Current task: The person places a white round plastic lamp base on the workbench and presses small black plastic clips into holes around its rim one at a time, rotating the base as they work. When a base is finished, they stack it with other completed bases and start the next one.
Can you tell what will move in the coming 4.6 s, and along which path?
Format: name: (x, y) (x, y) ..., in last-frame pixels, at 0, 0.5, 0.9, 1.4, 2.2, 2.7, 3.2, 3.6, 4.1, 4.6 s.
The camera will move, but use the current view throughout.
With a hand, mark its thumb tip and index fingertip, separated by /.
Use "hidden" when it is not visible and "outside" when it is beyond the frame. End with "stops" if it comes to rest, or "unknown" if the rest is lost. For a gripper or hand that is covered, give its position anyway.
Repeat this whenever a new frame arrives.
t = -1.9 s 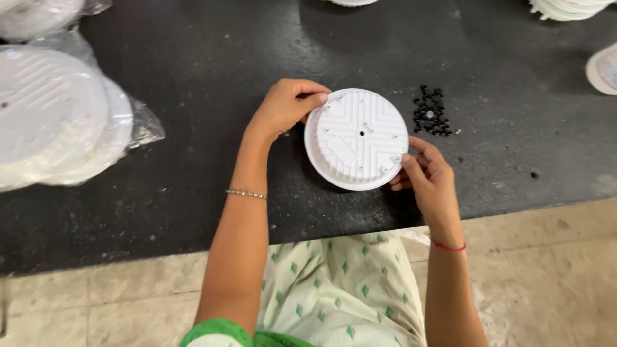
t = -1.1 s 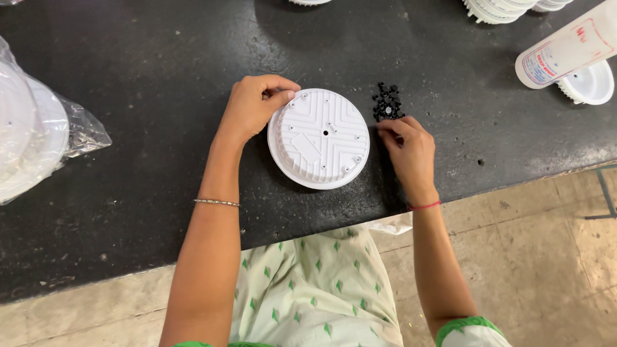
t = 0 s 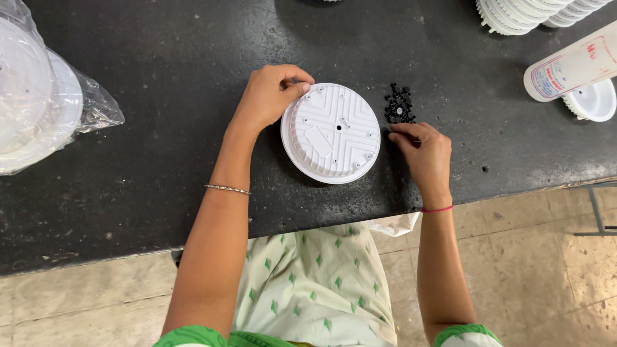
small black plastic clip: (390, 130) (364, 116) (339, 126) stops
small metal screw: (424, 128) (424, 128) (424, 128) (424, 128) (424, 128) (424, 128) (424, 128) (424, 128) (422, 127) (370, 156)
right hand: (394, 135)/(397, 125) (374, 123)/(372, 109) (348, 129)/(343, 116) (349, 130)/(343, 118) (360, 139)/(344, 124) (372, 146)/(344, 132) (358, 152)/(341, 130) (431, 125)/(434, 116) (425, 125)/(429, 121) (379, 160)/(380, 151)

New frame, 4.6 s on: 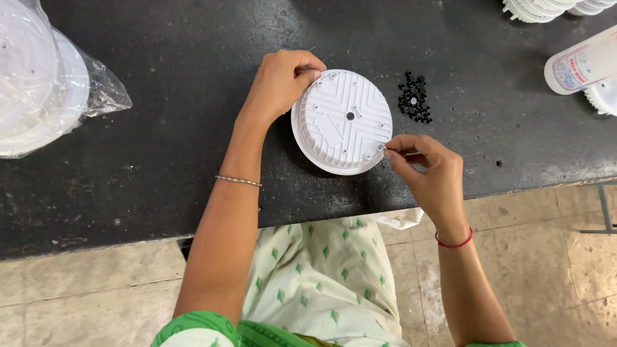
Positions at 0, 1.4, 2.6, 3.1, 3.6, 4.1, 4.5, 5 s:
small metal screw: (383, 147) (383, 147) (381, 148) (371, 154) stops
right hand: (390, 152)/(392, 143) (390, 151)/(394, 139) (386, 148)/(389, 142) (378, 157)/(380, 150) (378, 158)/(377, 150) (380, 157)/(380, 150) (378, 159)/(378, 149) (384, 160)/(380, 150)

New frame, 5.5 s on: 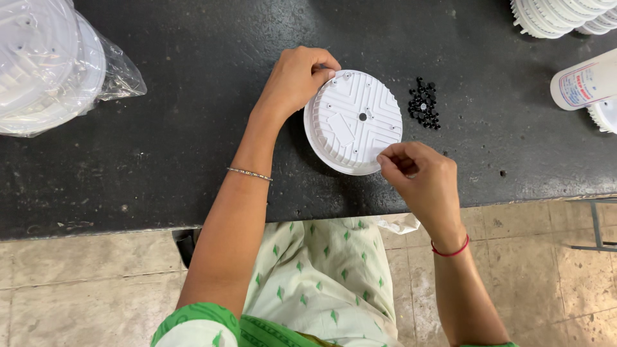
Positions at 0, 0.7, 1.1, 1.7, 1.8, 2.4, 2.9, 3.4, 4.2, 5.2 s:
small metal screw: (379, 157) (355, 108) (340, 76) (335, 80) (335, 81) (335, 81) (336, 79) (341, 77) (349, 74) (349, 73)
right hand: (382, 159)/(386, 153) (390, 131)/(392, 125) (349, 82)/(348, 72) (346, 85)/(344, 76) (346, 88)/(343, 77) (352, 88)/(344, 77) (344, 83)/(347, 75) (358, 70)/(359, 64) (358, 79)/(357, 70) (359, 76)/(360, 66)

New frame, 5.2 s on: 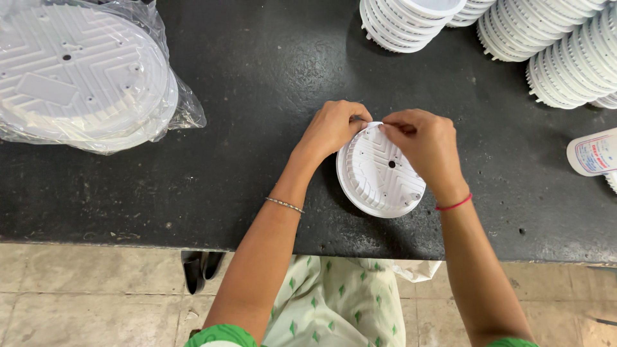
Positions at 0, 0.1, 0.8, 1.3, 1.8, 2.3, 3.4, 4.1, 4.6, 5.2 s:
white round lamp base: (383, 169) (383, 169) (364, 170) (367, 167) (336, 145) outside (408, 36) hidden hidden hidden
white round lamp base: hidden hidden hidden hidden (385, 173) (385, 173) (385, 173) (385, 173) (385, 173) (406, 156)
small metal screw: (381, 125) (381, 125) hidden hidden (483, 179) stops
left hand: (364, 126)/(369, 120) (364, 126)/(368, 119) (350, 124)/(349, 122) (345, 120)/(342, 118) (314, 96)/(317, 112) outside (393, 54)/(407, 35) (342, 81)/(348, 76) (346, 76)/(350, 70) (378, 107)/(375, 116)
right hand: (388, 128)/(389, 118) (385, 128)/(387, 121) (369, 124)/(375, 123) (480, 160)/(480, 160) (480, 181)/(479, 180) (473, 177)/(471, 177) (477, 180)/(474, 177) (491, 184)/(488, 181) (367, 214)/(377, 193) (436, 186)/(431, 174)

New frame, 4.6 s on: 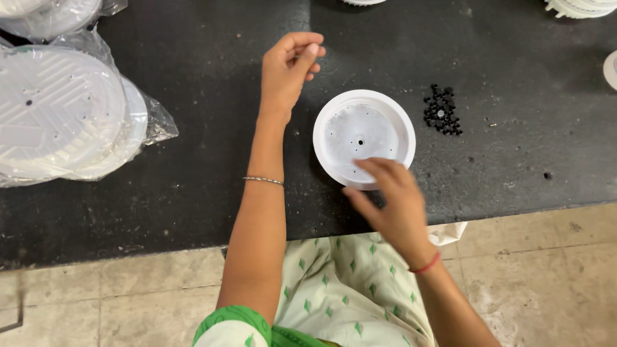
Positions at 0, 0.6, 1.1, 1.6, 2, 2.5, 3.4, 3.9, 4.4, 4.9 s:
white round lamp base: (363, 140) (391, 119) (362, 136) (361, 137) (362, 137) (362, 136) (371, 135) (371, 135) (370, 136) (363, 136)
small black plastic clip: hidden hidden hidden (458, 128) (459, 142) (456, 141) (374, 131) (373, 131) (372, 132) (368, 132)
left hand: (315, 47)/(320, 39) (354, 72)/(358, 82) (345, 90)/(346, 95) (342, 91)/(344, 94) (344, 91)/(344, 93) (343, 91)/(344, 92) (354, 88)/(353, 91) (354, 88)/(353, 90) (353, 90)/(354, 89) (348, 91)/(350, 89)
right hand: (362, 188)/(368, 165) (432, 145)/(427, 132) (477, 145)/(483, 134) (459, 134)/(463, 127) (463, 146)/(465, 138) (459, 145)/(465, 138) (383, 135)/(379, 123) (387, 137)/(382, 121) (399, 150)/(376, 134) (393, 150)/(371, 135)

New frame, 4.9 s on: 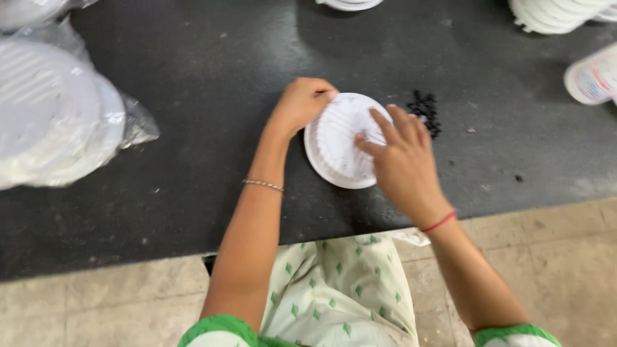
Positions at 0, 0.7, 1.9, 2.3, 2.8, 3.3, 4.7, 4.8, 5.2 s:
small metal screw: (471, 130) (471, 130) hidden (383, 169) stops
right hand: (380, 154)/(358, 139) (469, 133)/(476, 128) (458, 140)/(457, 136) (393, 173)/(392, 164) (387, 173)/(384, 166) (387, 174)/(387, 168) stops

